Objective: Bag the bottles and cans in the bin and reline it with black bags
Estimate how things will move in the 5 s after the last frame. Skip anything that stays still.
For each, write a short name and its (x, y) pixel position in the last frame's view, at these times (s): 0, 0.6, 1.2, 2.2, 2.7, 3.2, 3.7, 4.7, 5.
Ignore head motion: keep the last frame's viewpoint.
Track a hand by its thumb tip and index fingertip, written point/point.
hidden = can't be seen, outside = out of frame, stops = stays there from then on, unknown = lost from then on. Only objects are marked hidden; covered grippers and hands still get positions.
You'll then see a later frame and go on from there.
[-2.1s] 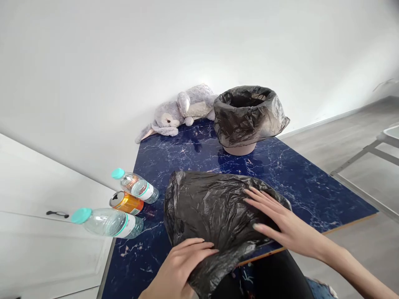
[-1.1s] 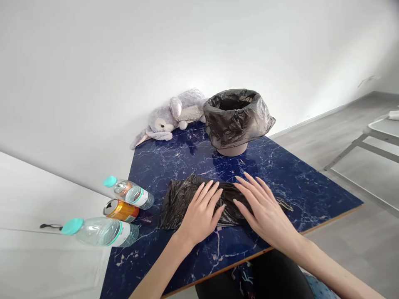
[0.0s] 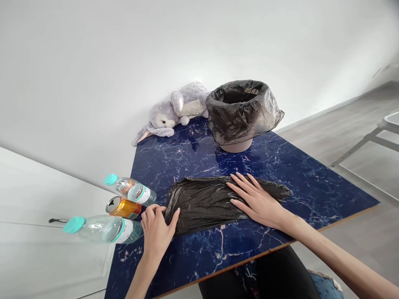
folded black plastic bag: (221, 201) (237, 195) (259, 199) (253, 196) (251, 208) (257, 212) (252, 202) (256, 193) (248, 196)
left hand: (177, 210)/(167, 210) (260, 222)/(250, 199) (248, 207)/(247, 183) (241, 202)/(240, 182) (220, 202)/(228, 193) (238, 232)/(236, 234) (240, 200)/(246, 190) (232, 198)/(234, 180) (199, 180)/(206, 177)
right hand: (233, 202)/(226, 183) (241, 185)/(229, 177) (270, 179)/(268, 163) (252, 184)/(245, 171) (255, 196)/(244, 176) (265, 258)/(247, 227) (263, 191)/(261, 183) (240, 199)/(233, 181) (239, 200)/(232, 182)

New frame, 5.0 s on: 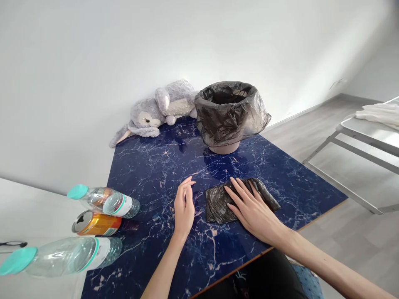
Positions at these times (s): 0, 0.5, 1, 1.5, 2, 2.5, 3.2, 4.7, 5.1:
folded black plastic bag: (240, 200) (242, 197) (263, 165) (266, 159) (272, 162) stops
small waste bin: (226, 122) (226, 122) (226, 122) (226, 122) (226, 122) (216, 129) (183, 190) (184, 194) (184, 194)
black bin liner: (231, 112) (231, 112) (231, 112) (231, 112) (231, 112) (215, 119) (177, 187) (185, 192) (185, 192)
clear plastic bottle with teal cap: (106, 201) (106, 201) (106, 201) (106, 201) (106, 201) (106, 201) (106, 201) (106, 201) (106, 210)
left hand: (189, 186)/(196, 183) (188, 187)/(194, 186) (190, 187)/(195, 189) (189, 188)/(194, 191) (186, 189)/(192, 192) (186, 190)/(193, 193) (238, 227)/(241, 230) (66, 243)/(70, 221) (78, 198)/(79, 190)
right hand: (231, 205)/(223, 186) (220, 226)/(218, 201) (251, 187)/(244, 171) (259, 180)/(251, 165) (237, 130)/(229, 109) (219, 118)/(223, 116) (206, 197)/(205, 195) (237, 211)/(229, 201) (236, 211)/(229, 207)

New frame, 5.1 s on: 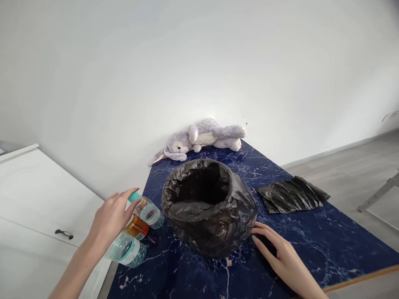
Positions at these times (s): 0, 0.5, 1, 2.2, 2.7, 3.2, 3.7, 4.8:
clear plastic bottle with teal cap: (147, 211) (162, 205) (185, 196) (186, 211) stops
clear plastic bottle with teal cap: (126, 249) (126, 249) (126, 249) (120, 246) (143, 221) (174, 185) (208, 210) (208, 210)

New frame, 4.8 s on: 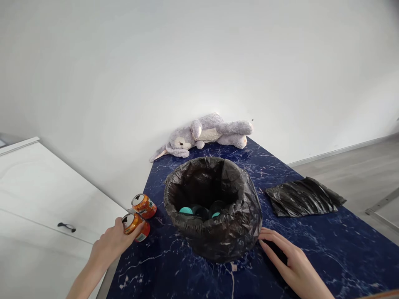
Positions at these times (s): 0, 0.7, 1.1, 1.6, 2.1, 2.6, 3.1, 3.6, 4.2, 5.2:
orange soda can: (136, 227) (113, 208) (181, 184) (200, 195) stops
orange soda can: (144, 206) (144, 206) (144, 206) (144, 206) (144, 207) (144, 208) (145, 206) (143, 190) (149, 162) (212, 197)
left hand: (144, 221)/(127, 227) (122, 213)/(100, 198) (169, 197)/(145, 166) (142, 207)/(126, 187) (145, 203)/(130, 194) (145, 201)/(131, 193) (145, 200)/(130, 192) (145, 187)/(129, 180) (151, 174)/(122, 148) (162, 214)/(160, 207)

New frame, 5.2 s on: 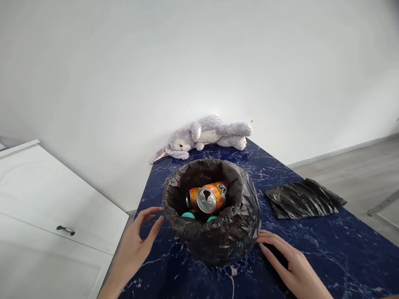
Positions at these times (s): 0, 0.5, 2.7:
left hand: (161, 217)/(159, 210) (181, 242)/(185, 237) (171, 238)/(182, 247)
right hand: (261, 247)/(254, 239) (260, 249)/(257, 246) (260, 215)/(249, 215)

